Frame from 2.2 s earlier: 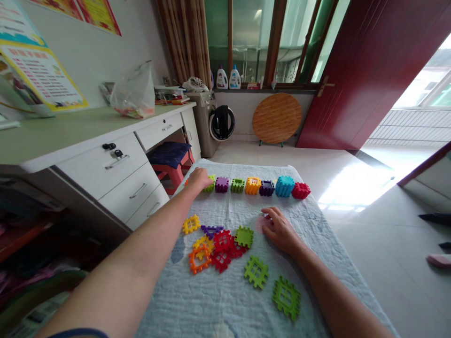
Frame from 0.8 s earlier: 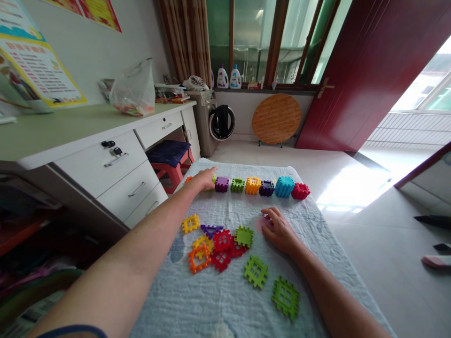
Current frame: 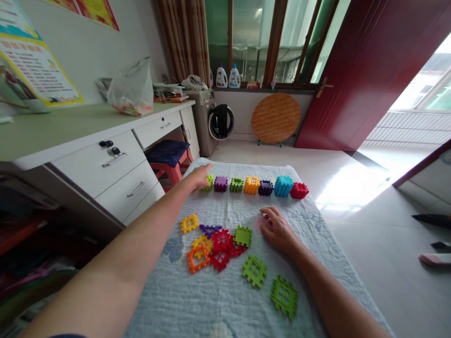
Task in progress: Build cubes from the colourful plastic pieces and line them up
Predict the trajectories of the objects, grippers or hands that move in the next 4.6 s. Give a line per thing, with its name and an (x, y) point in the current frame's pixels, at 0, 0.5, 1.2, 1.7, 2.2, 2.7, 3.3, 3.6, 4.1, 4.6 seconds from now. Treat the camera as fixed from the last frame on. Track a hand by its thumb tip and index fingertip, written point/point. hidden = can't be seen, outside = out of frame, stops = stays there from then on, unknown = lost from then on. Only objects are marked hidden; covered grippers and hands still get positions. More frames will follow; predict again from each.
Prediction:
green solid square piece: (242, 237) (242, 237) (242, 236) (257, 228) (256, 228) (256, 228) hidden hidden hidden hidden
green square window piece: (254, 271) (254, 271) (254, 271) (254, 271) (254, 271) (251, 265) (256, 226) (256, 226) (262, 227) (262, 227)
green square window piece: (284, 297) (284, 297) (284, 297) (284, 297) (284, 297) (284, 297) (284, 297) (284, 297) (284, 297) (273, 265)
left hand: (206, 183)/(212, 165) (214, 220)/(221, 207) (209, 223)/(215, 218) (201, 217)/(207, 212) stops
right hand: (266, 227)/(259, 214) (266, 227)/(258, 215) (246, 247)/(242, 232) (263, 222)/(260, 220) (248, 295)/(252, 263) (251, 280)/(253, 255) (253, 235)/(255, 223) (256, 235)/(255, 222) (267, 258)/(268, 237) (276, 275)/(267, 270)

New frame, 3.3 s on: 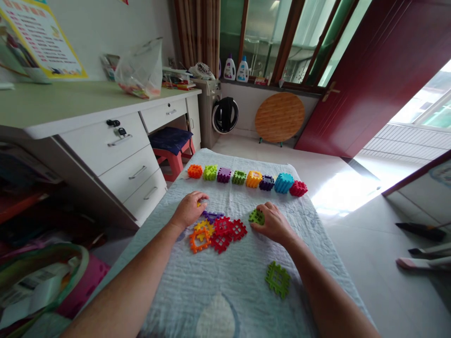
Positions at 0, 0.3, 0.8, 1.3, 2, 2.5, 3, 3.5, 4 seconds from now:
green solid square piece: hidden hidden hidden hidden hidden (256, 211) (240, 171) hidden hidden
green square window piece: (256, 217) (257, 216) (263, 218) (263, 218) (263, 218) (256, 208) (240, 169) stops
green square window piece: (278, 279) (278, 279) (278, 279) (270, 252) (258, 243) (258, 243) (258, 243) (258, 243) (257, 238)
left hand: (205, 204)/(209, 200) (205, 204)/(209, 200) (206, 204)/(210, 201) (206, 205)/(210, 201) (204, 203)/(208, 199) (203, 202)/(207, 199) (204, 202)/(208, 199) (205, 201)/(208, 198) (196, 198)/(196, 197)
right hand: (254, 224)/(256, 214) (257, 224)/(256, 212) (266, 244)/(268, 226) (274, 258)/(266, 254) (262, 221)/(262, 212) (255, 215)/(256, 205) (241, 176)/(240, 169) (245, 181)/(245, 171) (257, 247)/(253, 232)

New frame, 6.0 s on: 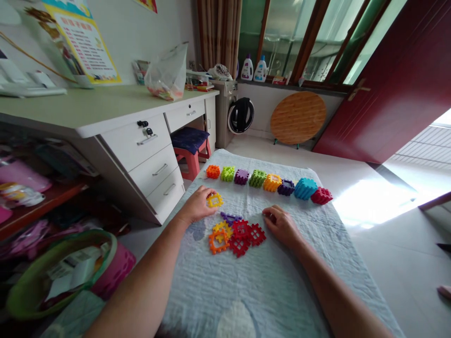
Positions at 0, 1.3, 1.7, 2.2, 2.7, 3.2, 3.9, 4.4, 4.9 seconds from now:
yellow square window piece: (215, 200) (261, 211) (270, 218) (270, 218) (269, 218) (269, 218) (269, 219) (291, 188) (290, 181)
yellow square window piece: (223, 232) (225, 230) (221, 225) (250, 219) (278, 206) (272, 216) (270, 216) (291, 186) (290, 179)
left hand: (217, 208)/(218, 195) (222, 230)/(221, 225) (223, 223)/(221, 217) (252, 222)/(249, 211) (229, 198)/(229, 194) stops
right hand: (268, 218)/(263, 215) (269, 210)/(265, 205) (278, 210)/(274, 209) (249, 230)/(248, 209) (274, 212)/(277, 200) (267, 221)/(272, 212) (265, 220)/(274, 216) (288, 194)/(290, 183) (291, 185)/(288, 177)

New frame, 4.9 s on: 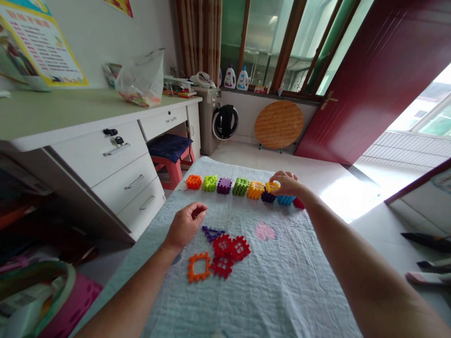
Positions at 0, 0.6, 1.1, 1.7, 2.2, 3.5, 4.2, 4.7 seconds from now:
red square window piece: (239, 248) (239, 248) (240, 251) (257, 238) stops
red square window piece: (223, 245) (223, 245) (223, 245) (223, 245) (222, 246) (262, 231) (259, 231) (259, 233)
left hand: (206, 212)/(207, 210) (206, 213)/(207, 212) (207, 223)/(212, 218) (209, 226)/(213, 221) stops
right hand: (274, 193)/(270, 184) (278, 191)/(278, 181) (241, 263)/(232, 241) (255, 232)/(254, 235) (237, 253)/(220, 247) (259, 232)/(263, 221) (255, 237)/(257, 224) (252, 239)/(254, 224)

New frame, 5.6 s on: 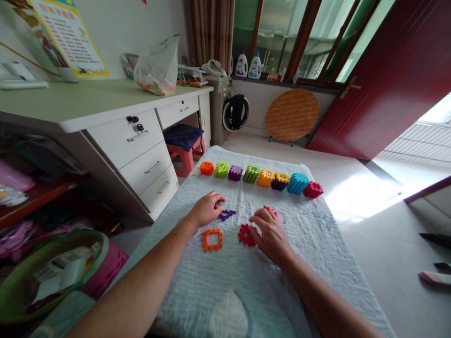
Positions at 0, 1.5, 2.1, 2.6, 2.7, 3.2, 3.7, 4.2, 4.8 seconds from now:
red square window piece: (269, 217) (269, 217) (272, 218) (325, 185) (325, 183) (319, 184) hidden hidden hidden
red square window piece: (270, 211) (270, 211) (273, 216) (326, 183) (326, 182) (320, 182) hidden hidden hidden
red square window piece: (247, 235) (269, 213) (271, 213) (324, 182) (324, 181) (318, 181) stops
left hand: (223, 207)/(226, 204) (223, 208)/(226, 205) (223, 208)/(226, 204) (224, 207)/(227, 204) (224, 207)/(227, 204) (225, 207)/(227, 204) (216, 216)/(226, 208) (218, 215)/(223, 213) (218, 214)/(223, 213)
right hand: (250, 228)/(247, 224) (265, 219)/(269, 204) (272, 222)/(271, 203) (322, 189)/(323, 176) (321, 188)/(322, 175) (319, 189)/(314, 175) (280, 203)/(275, 192) (261, 198)/(255, 189) (286, 182)/(277, 168)

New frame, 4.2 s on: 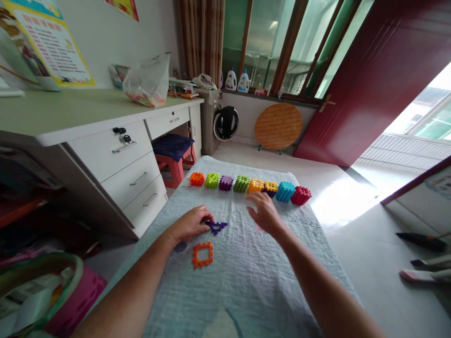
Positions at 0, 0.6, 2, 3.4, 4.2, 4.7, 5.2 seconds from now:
yellow square window piece: (271, 187) (270, 186) (256, 183) stops
yellow square window piece: (271, 186) (270, 186) (256, 181) stops
purple triangle piece: (216, 227) (217, 226) (216, 226) (266, 192) (269, 188) stops
orange square frame piece: (203, 254) (203, 254) (203, 254) (203, 254) (203, 254) (203, 254) (214, 249)
left hand: (208, 228)/(214, 225) (208, 227)/(214, 225) (208, 227)/(213, 225) (214, 219)/(218, 213) stops
right hand: (251, 208)/(245, 199) (274, 191)/(266, 177) (258, 188)/(252, 172) (269, 200)/(268, 201) (275, 193)/(275, 196) (232, 232)/(229, 222) (217, 260)/(216, 243)

